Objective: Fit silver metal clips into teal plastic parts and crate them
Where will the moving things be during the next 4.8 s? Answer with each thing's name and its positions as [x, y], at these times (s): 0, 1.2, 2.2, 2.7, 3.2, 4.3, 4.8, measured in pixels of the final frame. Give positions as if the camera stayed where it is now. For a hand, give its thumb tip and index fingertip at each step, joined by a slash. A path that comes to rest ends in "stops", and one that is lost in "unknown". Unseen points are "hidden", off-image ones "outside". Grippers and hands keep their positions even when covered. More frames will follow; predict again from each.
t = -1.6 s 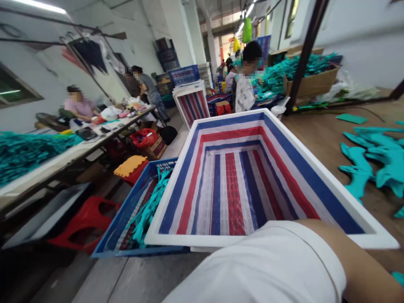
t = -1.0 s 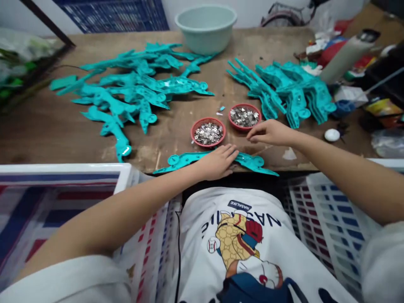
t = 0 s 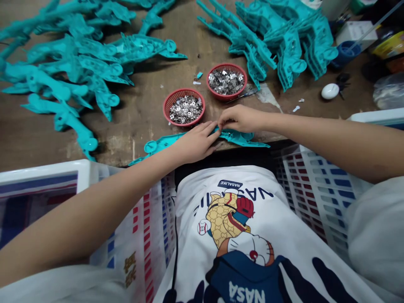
teal plastic part: [202, 139] [204, 138] [203, 137] [194, 140] [200, 136] [218, 128] [218, 128]
thin metal pick tool: [249, 93] hidden [235, 113] [245, 101] [245, 101] hidden hidden
right hand: [221, 127]/[218, 131] [235, 137]/[233, 138] [244, 118]/[242, 118] [232, 149]/[217, 126] [236, 136]/[229, 126] [222, 79]/[216, 100] [231, 124]/[229, 124]

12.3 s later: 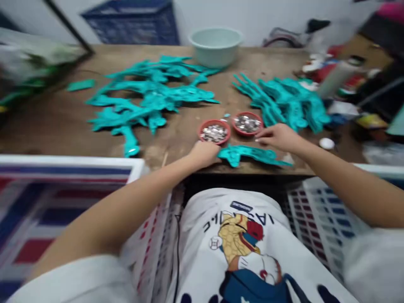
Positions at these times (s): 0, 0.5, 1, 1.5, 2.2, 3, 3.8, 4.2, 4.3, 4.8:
left hand: [223, 162]/[218, 155] [220, 161]/[215, 154] [220, 161]/[214, 154] [207, 143]/[202, 140] [210, 133]/[209, 134] [241, 151]/[241, 144] [234, 170]/[245, 157] stops
right hand: [258, 142]/[257, 143] [261, 149]/[258, 153] [259, 151]/[258, 150] [252, 147]/[254, 149] [256, 147]/[252, 148] [246, 145]/[240, 144] [249, 151]/[244, 152] [247, 152]/[244, 153] [247, 153]/[245, 153] [263, 133]/[260, 134]

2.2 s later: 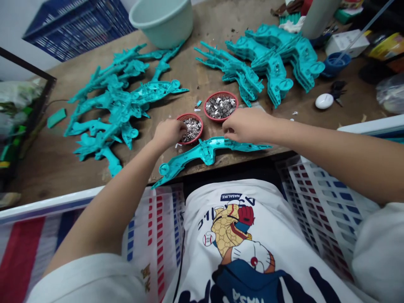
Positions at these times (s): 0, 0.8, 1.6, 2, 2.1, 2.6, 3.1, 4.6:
thin metal pick tool: hidden hidden hidden hidden hidden [241, 115] [234, 121] [225, 124]
left hand: [182, 131]/[184, 131] [210, 145]/[210, 137] [215, 163]/[225, 146] [215, 163]/[225, 145] [215, 163]/[225, 145] [215, 162]/[225, 143] [218, 162]/[217, 135] [214, 160]/[221, 140]
right hand: [228, 133]/[227, 134] [213, 137]/[208, 137] [225, 139]/[222, 140] [224, 140]/[223, 141] [224, 141]/[223, 142] [236, 113]/[235, 114] [239, 124]/[241, 119] [225, 133]/[221, 132]

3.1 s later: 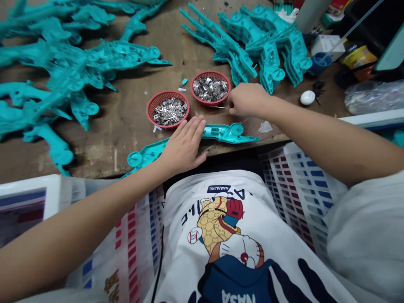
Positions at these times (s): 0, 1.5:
right hand: [228, 111]/[230, 107] [215, 118]/[210, 117]

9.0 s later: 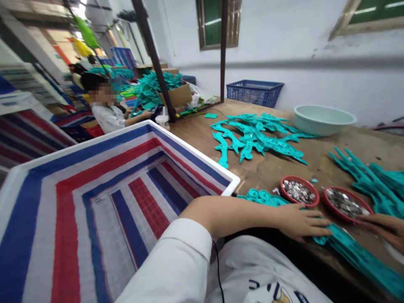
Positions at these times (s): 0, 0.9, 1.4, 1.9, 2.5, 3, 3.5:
teal plastic part: [322, 231] [312, 220] [312, 219] [325, 225] stops
thin metal pick tool: [361, 223] [357, 234] hidden hidden [382, 247] hidden hidden
left hand: [302, 233]/[327, 231] [293, 225]/[319, 224] [290, 223]/[316, 222] [305, 196]/[314, 185] [295, 181]/[293, 182] [357, 226]/[343, 221] [359, 243]/[368, 228]
right hand: [362, 225]/[357, 220] [357, 244]/[353, 243] [358, 241]/[350, 239] [365, 223]/[367, 224] [386, 229]/[382, 229] [349, 228]/[338, 216] [356, 242]/[354, 237]

